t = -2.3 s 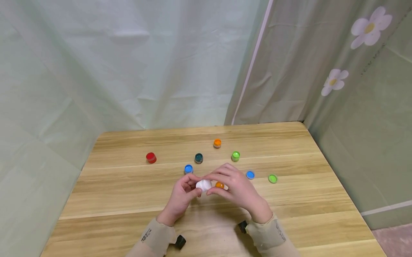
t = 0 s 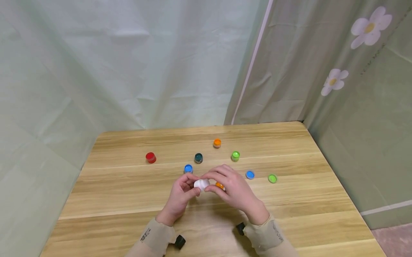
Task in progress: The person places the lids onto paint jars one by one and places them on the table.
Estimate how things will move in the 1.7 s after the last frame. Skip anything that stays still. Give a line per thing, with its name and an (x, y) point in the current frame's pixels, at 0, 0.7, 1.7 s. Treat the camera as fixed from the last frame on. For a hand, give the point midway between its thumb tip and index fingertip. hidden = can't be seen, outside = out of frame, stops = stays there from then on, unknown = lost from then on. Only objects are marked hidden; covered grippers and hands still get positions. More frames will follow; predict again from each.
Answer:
white paint jar: (198, 185) (199, 183) (180, 170)
white jar lid: (205, 184) (205, 181) (176, 168)
left hand: (193, 184) (194, 184) (175, 169)
right hand: (196, 184) (196, 182) (208, 174)

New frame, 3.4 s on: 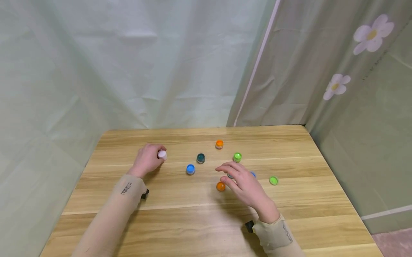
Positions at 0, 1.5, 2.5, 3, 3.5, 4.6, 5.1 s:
blue paint jar: (191, 169) (191, 169) (189, 168) (192, 162) (200, 168) (203, 167) (207, 171)
blue jar lid: (254, 174) (254, 174) (254, 174) (254, 174) (252, 176) (238, 162) (219, 166)
left hand: (157, 154) (182, 170) (184, 169) (187, 162) (194, 168) (196, 167) (199, 172)
right hand: (211, 175) (238, 165) (240, 166) (242, 163) (243, 174) (229, 163) (207, 168)

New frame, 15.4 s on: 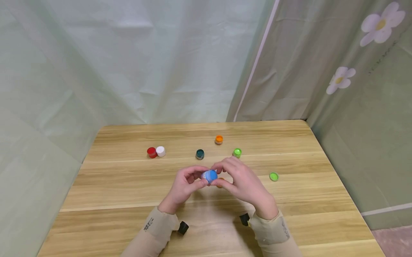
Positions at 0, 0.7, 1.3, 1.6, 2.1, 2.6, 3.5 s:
blue paint jar: (207, 176) (206, 175) (207, 175) (206, 174) (205, 173) (190, 161) (173, 153)
blue jar lid: (212, 175) (212, 174) (212, 174) (212, 173) (211, 171) (190, 158) (172, 150)
left hand: (202, 176) (201, 175) (202, 176) (202, 175) (201, 174) (184, 161) (168, 151)
right hand: (204, 178) (203, 175) (203, 177) (203, 176) (203, 173) (214, 163) (225, 163)

